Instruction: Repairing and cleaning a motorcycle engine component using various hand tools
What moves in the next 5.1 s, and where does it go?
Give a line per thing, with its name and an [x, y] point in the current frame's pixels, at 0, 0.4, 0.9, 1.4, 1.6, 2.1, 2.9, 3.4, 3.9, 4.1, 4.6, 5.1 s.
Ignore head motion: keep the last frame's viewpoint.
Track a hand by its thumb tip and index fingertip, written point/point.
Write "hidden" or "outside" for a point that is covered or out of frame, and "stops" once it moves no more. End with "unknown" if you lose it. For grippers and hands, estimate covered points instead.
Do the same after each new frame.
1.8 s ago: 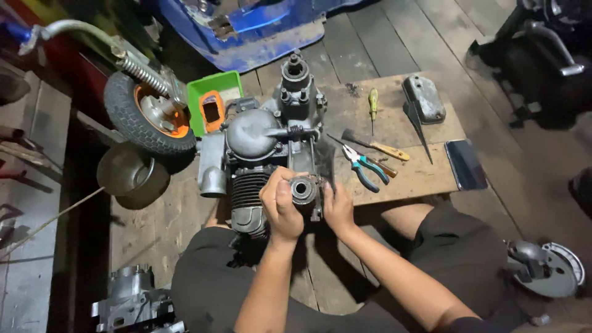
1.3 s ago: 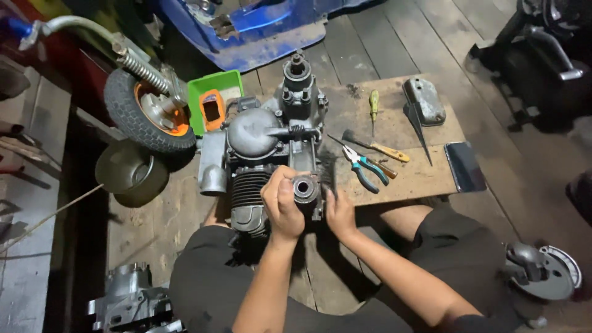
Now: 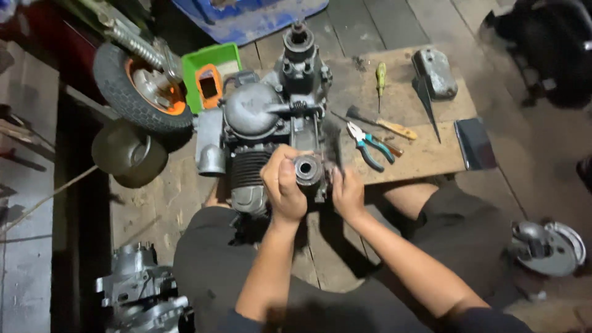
red-handled wire brush: [339, 163] [343, 168] [355, 157] [364, 161] [364, 161] [359, 164] [354, 166] stops
wooden-handled scraper: [381, 123] [381, 123] [381, 123] [382, 118] [397, 127] [396, 125] [395, 124] [392, 118] stops
amber-handled screwdriver: [373, 137] [373, 137] [373, 137] [373, 137] [373, 137] [373, 137] [373, 137] [373, 137] [386, 121] [416, 86] [381, 100] [389, 120]
right hand: [336, 171]/[335, 177] [340, 179]/[343, 189] [347, 167]/[359, 169] [387, 121]/[391, 119] [382, 125]/[388, 126] [351, 179]/[351, 180] [392, 131]/[401, 134] [393, 142]/[388, 134] [388, 132]/[397, 118] [402, 86]/[410, 72] [369, 112]/[378, 116] [357, 129]/[357, 125]

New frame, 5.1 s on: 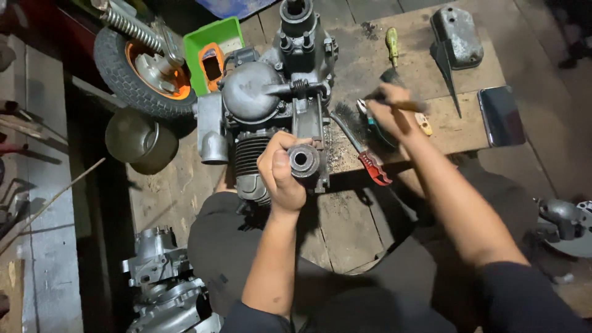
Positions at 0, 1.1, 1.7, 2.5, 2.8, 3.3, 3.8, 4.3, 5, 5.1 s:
amber-handled screwdriver: [393, 103] [359, 172] [361, 168] [362, 159] [353, 163] [354, 162] [355, 167] [378, 174] [377, 185] [371, 187]
left hand: [280, 153]/[308, 149] [276, 154]/[306, 147] [277, 152]/[308, 147] [277, 152]/[308, 148] [277, 153]/[309, 148] [277, 154]/[308, 149] [279, 154]/[309, 152] [316, 120]/[318, 106] [319, 122]/[319, 118] [319, 123]/[320, 118]
right hand: [367, 108]/[367, 104] [333, 144]/[333, 145] [333, 145]/[333, 143] [339, 142]/[341, 140] [334, 146]/[336, 147] stops

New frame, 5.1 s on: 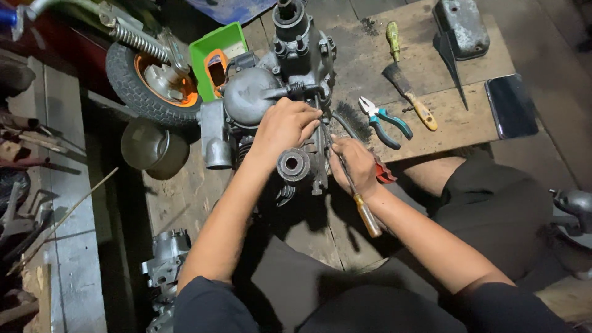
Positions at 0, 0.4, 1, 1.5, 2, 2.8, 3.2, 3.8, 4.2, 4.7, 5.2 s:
amber-handled screwdriver: [353, 190] [354, 188] [356, 182] [357, 180] [386, 120] [359, 143] [351, 148] [366, 118] [294, 90] [298, 70] [301, 62]
left hand: [317, 124]/[319, 119] [316, 124]/[317, 119] [316, 123]/[318, 118] [317, 123]/[318, 118] [317, 124]/[317, 119] [303, 110]/[313, 80] [295, 110]/[297, 77] [295, 112]/[293, 79] [297, 102]/[293, 80] [297, 114]/[295, 79] [302, 109]/[298, 79]
right hand: [331, 150]/[333, 149] [331, 149]/[332, 149] [330, 142]/[331, 140] [331, 143]/[331, 140] [348, 101]/[349, 98] [333, 115]/[334, 111] [329, 113]/[330, 113] [320, 107]/[325, 103] [306, 99]/[300, 97] [313, 92]/[313, 93] [305, 86]/[313, 88]

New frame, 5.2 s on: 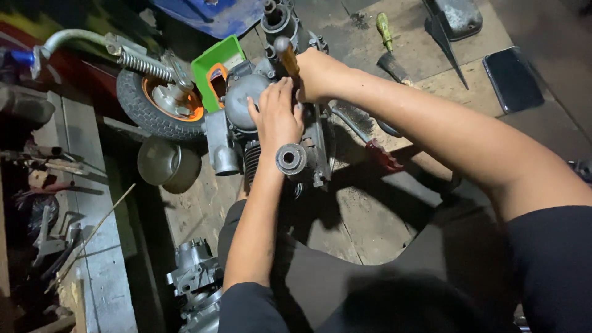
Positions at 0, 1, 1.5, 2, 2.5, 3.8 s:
amber-handled screwdriver: [290, 65] [321, 66] [328, 81] [308, 109] [293, 76] [282, 95]
right hand: [297, 87]/[305, 88] [308, 96]/[315, 94] [309, 99]/[316, 97] [311, 104]/[308, 97] [312, 105]/[305, 90] [305, 107]/[292, 89]

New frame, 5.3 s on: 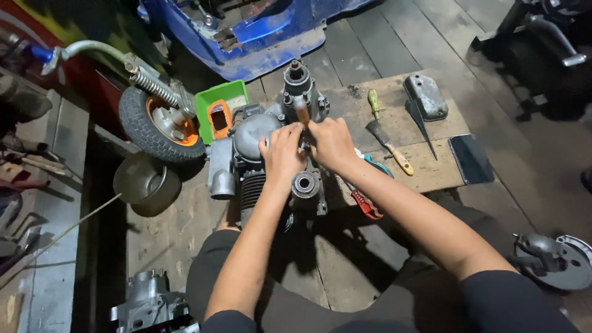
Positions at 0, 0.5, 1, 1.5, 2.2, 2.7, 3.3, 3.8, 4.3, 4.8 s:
amber-handled screwdriver: [304, 120] [309, 123] [304, 126] [310, 113] [311, 109] [305, 123] [324, 106] [349, 119] [351, 129] [350, 126]

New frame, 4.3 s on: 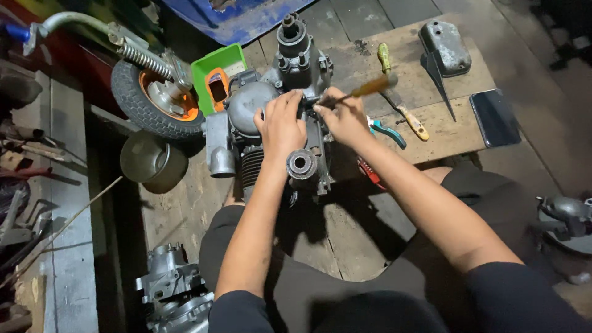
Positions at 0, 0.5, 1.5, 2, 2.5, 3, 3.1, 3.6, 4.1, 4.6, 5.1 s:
red-handled wire brush: [364, 166] [364, 166] [364, 166] [364, 166] [364, 166] [364, 166] [364, 166] [355, 156] [358, 151] [347, 162] [351, 165]
amber-handled screwdriver: [356, 93] [355, 88] [420, 113] [380, 122] [409, 120] [412, 118] [413, 122] [421, 122] [410, 120] [422, 117] [430, 121]
left hand: [295, 121]/[301, 94] [295, 121]/[299, 93] [295, 122]/[300, 95] [294, 121]/[301, 95] [286, 124]/[290, 96] [357, 202]/[353, 197] [365, 179]/[356, 177] [365, 158]/[343, 148] [360, 152]/[353, 144] [349, 157]/[348, 154] [346, 155]/[350, 161]
right hand: [317, 107]/[320, 104] [317, 107]/[320, 105] [370, 114]/[375, 110] [355, 122]/[363, 120] [369, 120]/[372, 122] [368, 119]/[372, 115] [370, 118]/[374, 115] [379, 120]/[384, 120] [371, 119]/[381, 117] [377, 118]/[381, 117] [379, 123]/[384, 124]

